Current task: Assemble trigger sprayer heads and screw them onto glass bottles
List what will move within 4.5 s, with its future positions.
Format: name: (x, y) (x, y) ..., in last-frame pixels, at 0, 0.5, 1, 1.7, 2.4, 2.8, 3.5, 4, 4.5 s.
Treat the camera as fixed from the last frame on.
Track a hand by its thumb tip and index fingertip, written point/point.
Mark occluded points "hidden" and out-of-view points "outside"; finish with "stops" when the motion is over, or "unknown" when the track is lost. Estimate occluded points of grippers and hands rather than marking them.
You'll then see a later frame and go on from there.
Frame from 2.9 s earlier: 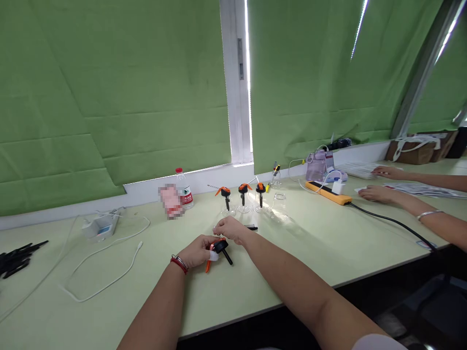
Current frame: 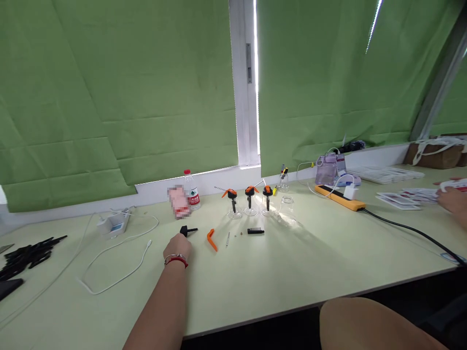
black pump body with metal spout: (268, 192) (268, 192) (268, 192) (268, 192) (267, 195) (268, 184) (232, 216) (215, 225) (214, 238)
orange trigger lever: (268, 188) (268, 188) (268, 188) (268, 188) (269, 184) (269, 181) (230, 211) (225, 223) (225, 239)
clear glass bottle: (268, 210) (268, 210) (268, 210) (268, 210) (269, 212) (274, 204) (236, 245) (216, 260) (213, 271)
black plastic pump tube: (268, 204) (268, 204) (268, 204) (268, 204) (269, 209) (260, 217) (235, 239) (216, 257) (213, 267)
left hand: (187, 245)/(186, 243) (187, 243)/(184, 242) (185, 245)/(182, 240) (202, 233)/(200, 229) (203, 234)/(200, 230) (204, 233)/(201, 228) (240, 248)/(234, 226) (217, 236)/(222, 228) (216, 232)/(223, 233)

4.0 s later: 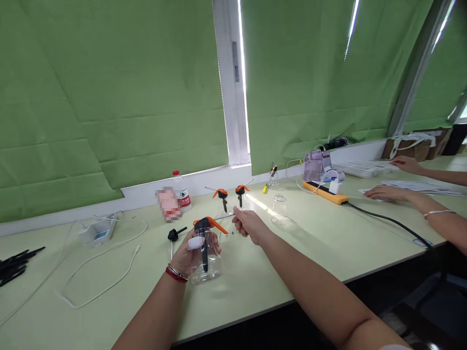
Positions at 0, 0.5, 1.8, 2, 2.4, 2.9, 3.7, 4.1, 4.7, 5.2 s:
black pump body with metal spout: (203, 227) (203, 240) (204, 241) (204, 241) (200, 239) (195, 240) (201, 246) stops
orange trigger lever: (215, 224) (215, 240) (218, 243) (219, 244) (214, 239) (207, 232) (205, 225) (203, 223) (205, 227) (207, 228)
clear glass bottle: (205, 262) (203, 273) (208, 277) (207, 277) (206, 273) (206, 265) (225, 246) (225, 244) (224, 254) (226, 253)
black plastic pump tube: (205, 259) (203, 269) (207, 270) (206, 271) (205, 266) (205, 261) (221, 246) (222, 242) (221, 252) (224, 253)
left hand: (205, 238)/(212, 229) (206, 233)/(214, 234) (209, 235)/(213, 238) (209, 235)/(214, 237) (204, 233)/(209, 233) (199, 231)/(201, 229) (205, 227)/(205, 240) (202, 227)/(205, 237) (203, 228)/(205, 237) (205, 230)/(208, 237)
right hand: (234, 207)/(235, 220) (231, 230)/(234, 235) (231, 228)/(234, 233) (231, 231)/(234, 234) (237, 238)/(234, 241) (234, 231)/(234, 232) (227, 262)/(224, 229) (230, 237)/(227, 230) (225, 269)/(221, 236) (226, 265)/(225, 234)

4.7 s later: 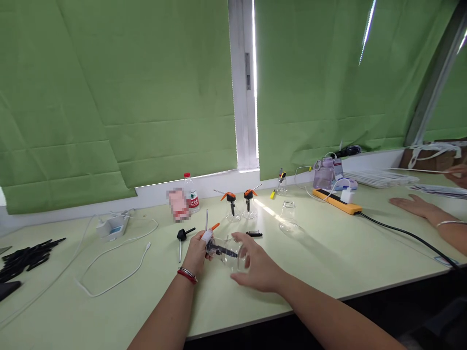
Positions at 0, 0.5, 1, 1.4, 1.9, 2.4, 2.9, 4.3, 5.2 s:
black pump body with metal spout: (210, 245) (211, 245) (206, 242) (208, 244) (209, 243) (221, 248) stops
orange trigger lever: (215, 227) (216, 229) (208, 223) (210, 224) (212, 226) (227, 234) (228, 230) (233, 264) (232, 261)
clear glass bottle: (233, 255) (235, 254) (282, 236) (300, 232) (293, 225) stops
black plastic pump tube: (229, 253) (232, 254) (223, 240) (226, 243) (228, 242) (236, 251) (236, 243) stops
left hand: (212, 229)/(214, 238) (215, 230)/(216, 238) (207, 229)/(205, 237) (209, 228)/(208, 237) (211, 230)/(211, 238) (221, 233)/(223, 244) (216, 230)/(222, 235) (229, 251)/(223, 255) (229, 249)/(223, 254)
right hand: (234, 270)/(230, 238) (234, 266)/(234, 236) (283, 251)/(287, 230) (295, 246)/(301, 226) (286, 232)/(309, 207) (245, 253)/(235, 248) (249, 246)/(237, 239) (241, 244)/(234, 241) (241, 243)/(235, 241)

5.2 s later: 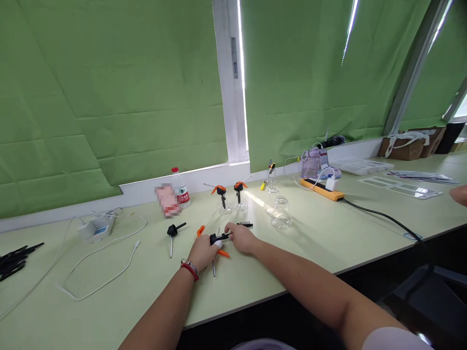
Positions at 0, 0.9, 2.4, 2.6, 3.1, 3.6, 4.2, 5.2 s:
black pump body with metal spout: (214, 238) (215, 238) (209, 236) (215, 235) (234, 253) (231, 250) (231, 248) (231, 245)
orange trigger lever: (223, 254) (223, 254) (218, 253) (218, 256) (226, 276) (224, 272) (224, 270) (226, 266)
black plastic pump tube: (225, 235) (226, 235) (233, 231) (243, 227) stops
left hand: (220, 242)/(214, 247) (219, 241)/(214, 247) (214, 240)/(210, 244) (219, 238)/(218, 242) (236, 262)/(239, 257) (234, 257)/(234, 252) (234, 254)/(234, 251) (234, 251)/(234, 246)
right hand: (232, 236)/(226, 234) (232, 237)/(226, 233) (237, 233)/(234, 233) (246, 230)/(244, 230) (246, 229)/(245, 230) (252, 227)/(251, 227) (253, 224)/(252, 225) (236, 229)/(240, 236)

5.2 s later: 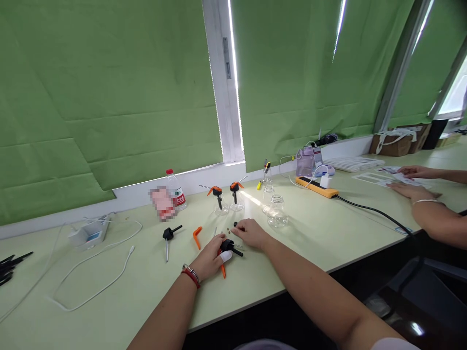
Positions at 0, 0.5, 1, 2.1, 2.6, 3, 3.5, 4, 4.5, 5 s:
black pump body with metal spout: (228, 246) (226, 247) (232, 260) (194, 228) (221, 205) (225, 214) (223, 219) (218, 221) (157, 220) (153, 238)
orange trigger lever: (223, 268) (221, 269) (219, 281) (197, 243) (186, 234) (186, 235) (188, 233) (204, 234) (193, 237) (193, 237)
thin metal pin: hidden hidden (233, 249) hidden (215, 235) stops
left hand: (231, 252)/(231, 247) (231, 256)/(233, 249) (236, 275)/(239, 267) (201, 233)/(199, 228) (192, 234)/(192, 233) (187, 239)/(183, 235) (190, 238)/(189, 233) (207, 234)/(207, 232) (164, 236)/(165, 234) (162, 254)/(161, 251)
right hand: (233, 230)/(237, 237) (229, 247)/(243, 249) (228, 244)/(232, 247) (213, 236)/(208, 233) (227, 210)/(226, 217) (232, 216)/(232, 223) (230, 219)/(229, 227) (227, 219)/(226, 229) (223, 226)/(221, 235) (222, 228)/(221, 239)

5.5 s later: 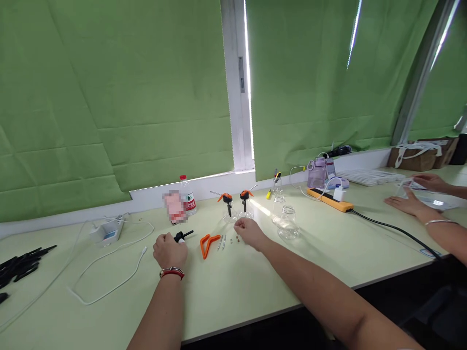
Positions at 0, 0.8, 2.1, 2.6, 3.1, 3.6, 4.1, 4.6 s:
glass bottle with orange sprayer: (244, 206) (251, 214) (214, 253) (211, 261) (212, 277) stops
left hand: (180, 241)/(172, 236) (194, 238)/(190, 229) (218, 243)/(217, 226) (215, 242)/(217, 239) (218, 245)/(218, 246) stops
right hand: (235, 226)/(236, 226) (248, 204)/(246, 197) (238, 214)/(242, 223) (236, 226)/(242, 237) (234, 233)/(240, 241) stops

